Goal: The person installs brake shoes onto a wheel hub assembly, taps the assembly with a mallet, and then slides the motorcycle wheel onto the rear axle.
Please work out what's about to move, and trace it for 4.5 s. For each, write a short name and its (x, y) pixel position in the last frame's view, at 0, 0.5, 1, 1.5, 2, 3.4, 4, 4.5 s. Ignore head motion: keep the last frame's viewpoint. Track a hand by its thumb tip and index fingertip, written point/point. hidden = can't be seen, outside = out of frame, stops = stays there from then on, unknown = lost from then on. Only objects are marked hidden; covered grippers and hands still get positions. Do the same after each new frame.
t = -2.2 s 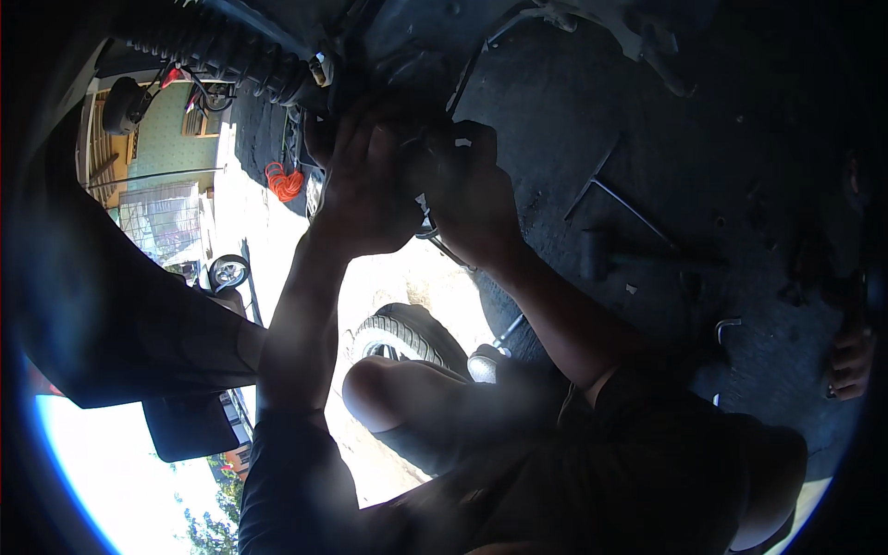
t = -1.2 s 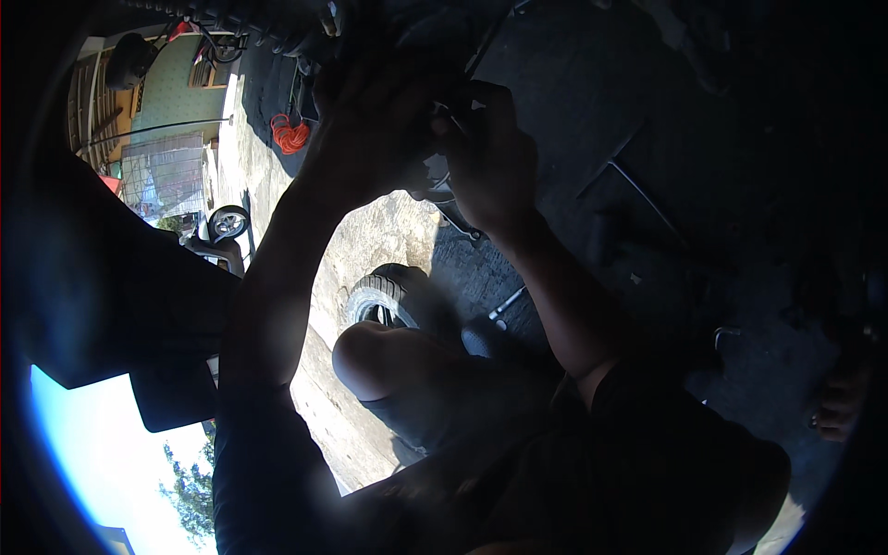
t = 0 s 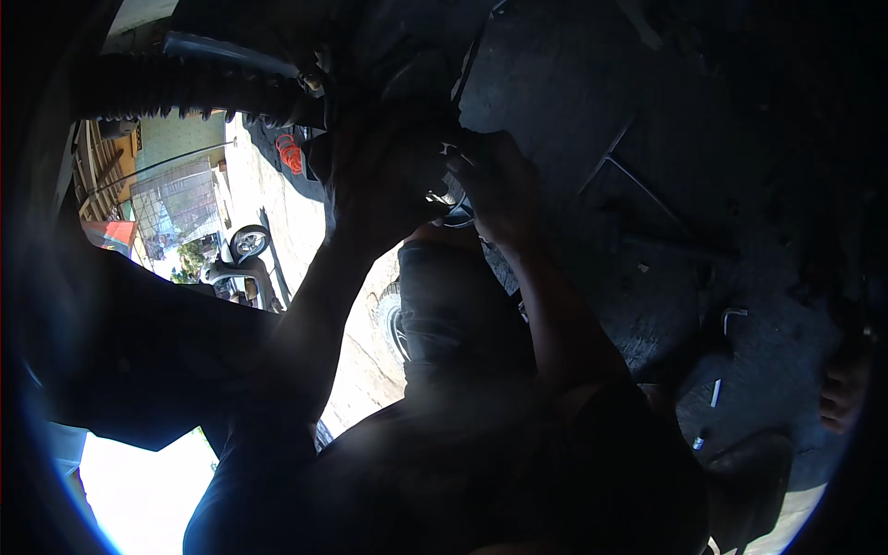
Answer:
left hand: (430, 193)/(432, 143) (435, 166)/(434, 130) (443, 164)/(439, 130) (450, 172)/(443, 138) (440, 147)/(437, 132) (439, 148)/(434, 124) (385, 183)/(387, 107) (373, 202)/(344, 129)
right hand: (449, 161)/(456, 143) (448, 155)/(448, 135) (446, 146)/(444, 125) (446, 150)/(449, 133) (453, 140)/(446, 124) (467, 143)/(463, 135) (489, 153)/(503, 121) (552, 69)/(564, 30)

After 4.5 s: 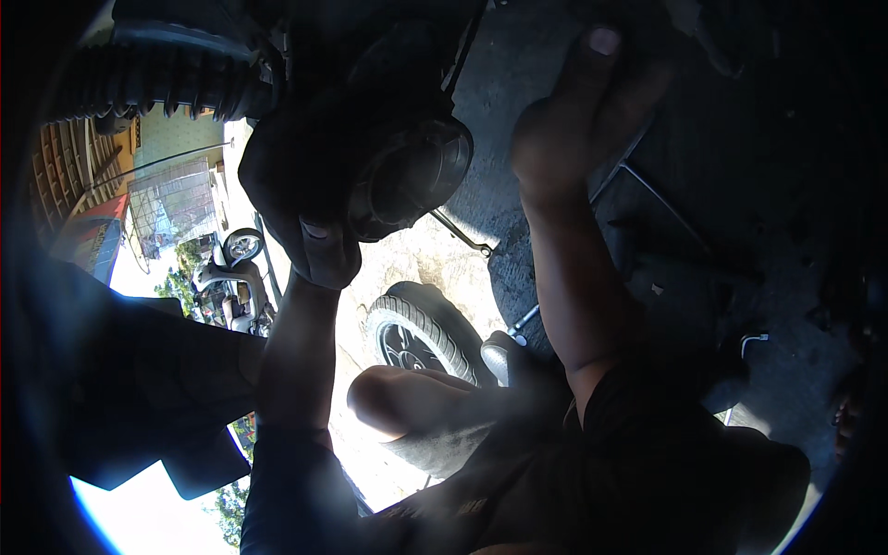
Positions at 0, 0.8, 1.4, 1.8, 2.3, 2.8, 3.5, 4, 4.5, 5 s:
black rubber mallet with green handle: (659, 261) (659, 261) (639, 224) (393, 143) outside (500, 69) (588, 123) (547, 118) (536, 50) (483, 76)
left hand: (343, 210)/(314, 118) (379, 174)/(362, 139) (479, 237)/(371, 164) (475, 213)/(349, 166) (469, 200)/(357, 167) (463, 194)/(346, 165) (455, 167)/(354, 151) (465, 171)/(356, 153) (460, 169)/(351, 154) (453, 163)/(349, 158)
right hand: (584, 38)/outside (627, 201)/(638, 181) (656, 271)/(658, 228) (507, 89)/outside (501, 63)/outside (549, 134)/(563, 68) (598, 158)/(594, 141) (579, 141)/(577, 116) (558, 117)/(551, 82) (562, 94)/(550, 42)

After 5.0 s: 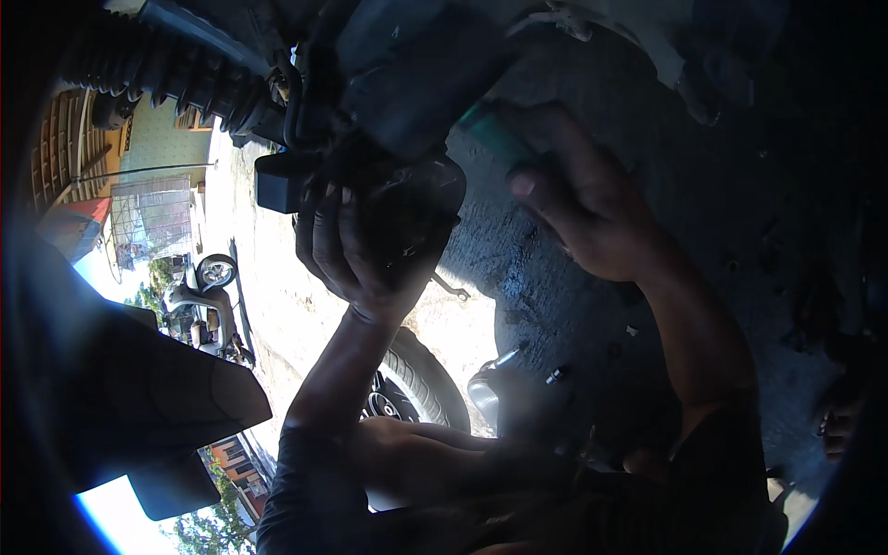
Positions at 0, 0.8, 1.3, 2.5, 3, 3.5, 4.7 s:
black rubber mallet with green handle: (479, 122) (580, 189) (522, 219) (550, 148) (375, 208) (323, 38) (489, 130)
pair of curved brake shoes: (412, 208) (406, 227) (401, 245) (409, 202) (398, 236) (403, 208) (410, 207)
left hand: (439, 205)/(344, 191) (424, 228)/(379, 215) (409, 233)/(384, 216) (424, 225)/(354, 193) (425, 232)/(347, 214) (416, 227)/(333, 219) (420, 217)/(352, 207)
right hand: (551, 142)/(541, 93) (589, 212)/(584, 191) (544, 222)/(534, 204) (560, 203)/(562, 141) (491, 222)/(399, 130) (485, 113)/(384, 3) (545, 190)/(519, 104)

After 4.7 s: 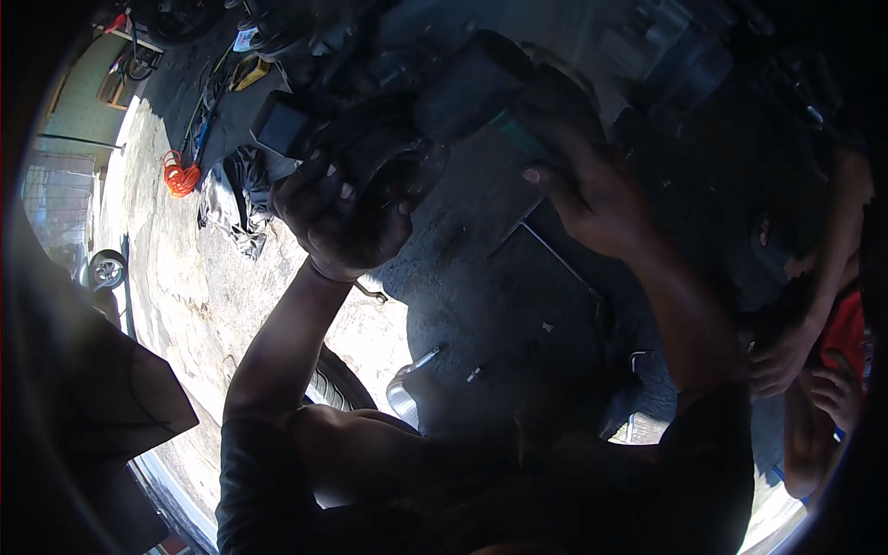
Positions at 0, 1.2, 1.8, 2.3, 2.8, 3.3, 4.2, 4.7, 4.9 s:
black rubber mallet with green handle: (506, 122) (532, 211) (503, 350) (536, 345) stops
motorcycle wheel with black tire: (330, 391) (330, 391) (330, 391) (330, 391) (330, 391) (273, 443) (244, 458) (206, 485) (197, 479)
left hand: (399, 193)/(353, 164) (398, 192)/(359, 180) (309, 325)/(289, 297) (324, 453)/(308, 443) (292, 425)/(273, 429) (292, 419)/(283, 429) (223, 450)/(243, 430) (164, 476)/(171, 445) (184, 474)/(165, 443)
right hand: (526, 179)/(526, 110) (513, 223)/(507, 213) (531, 354)/(514, 329) (437, 359)/(421, 346) (474, 423)/(447, 411) (520, 305)/(495, 277) (379, 349)/(367, 327) (309, 480)/(287, 472) (319, 458)/(311, 452)

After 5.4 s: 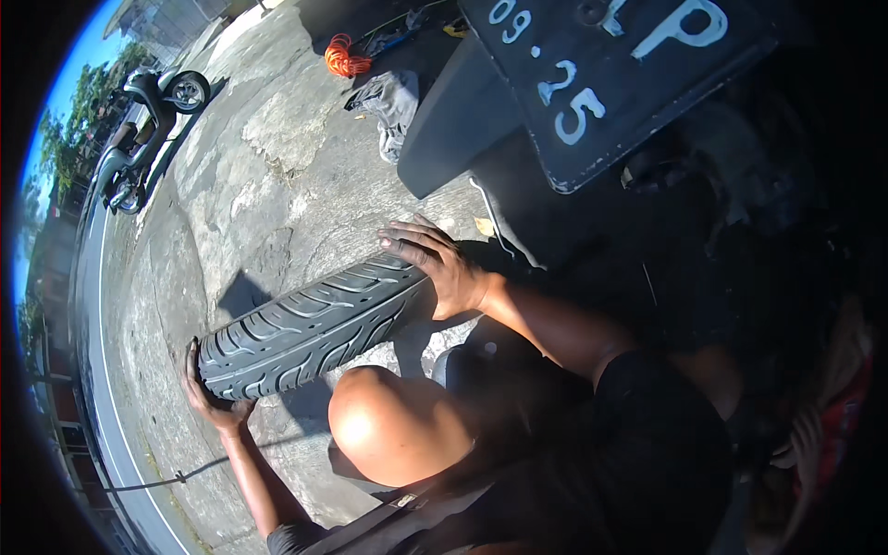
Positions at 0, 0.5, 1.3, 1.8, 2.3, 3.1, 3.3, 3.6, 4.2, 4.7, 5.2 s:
motorcycle wheel with black tire: (319, 326) (468, 358) (689, 254) (704, 232) (681, 176) (668, 161) (657, 161) (664, 162) (649, 158) (662, 159) (686, 155)
left hand: (255, 377)/(189, 346) (275, 361)/(210, 309) (476, 407)/(346, 277) (504, 343)/(398, 267) (574, 144)/(480, 63) (472, 151)/(428, 87) (457, 149)/(450, 106) (487, 141)/(423, 82) (617, 139)/(577, 34) (644, 176)/(626, 63) (560, 210)/(497, 129)
right hand: (417, 305)/(394, 232) (513, 341)/(508, 254) (655, 274)/(646, 240) (675, 263)/(653, 241) (704, 224)/(680, 200) (702, 224)/(682, 197) (697, 217)/(676, 195) (700, 215)/(677, 192) (693, 205)/(707, 205) (616, 215)/(705, 173) (609, 199)/(701, 181)

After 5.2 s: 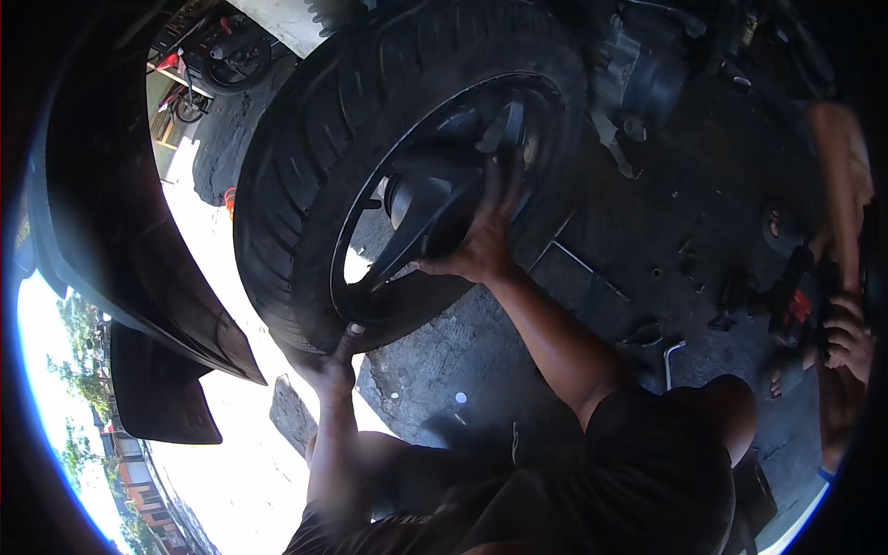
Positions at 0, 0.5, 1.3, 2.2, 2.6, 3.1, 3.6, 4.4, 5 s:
motorcycle wheel with black tire: (420, 180) (428, 182) (422, 180) (409, 195) (418, 194) (421, 190) (417, 190) (419, 184) (423, 180)
left hand: (356, 323)/(280, 298) (335, 324)/(262, 301) (329, 320)/(267, 288) (256, 305)/(233, 292) (266, 255)/(219, 223) (272, 259)/(210, 232) (315, 313)/(238, 293) (357, 309)/(282, 284) (470, 203)/(445, 159)
right hand: (413, 261)/(499, 156) (404, 233)/(518, 164) (415, 210)/(510, 152) (545, 169)/(534, 147) (533, 177)/(533, 169) (539, 170)/(551, 163) (412, 250)/(448, 165) (430, 190)/(524, 160) (468, 196)/(506, 165)

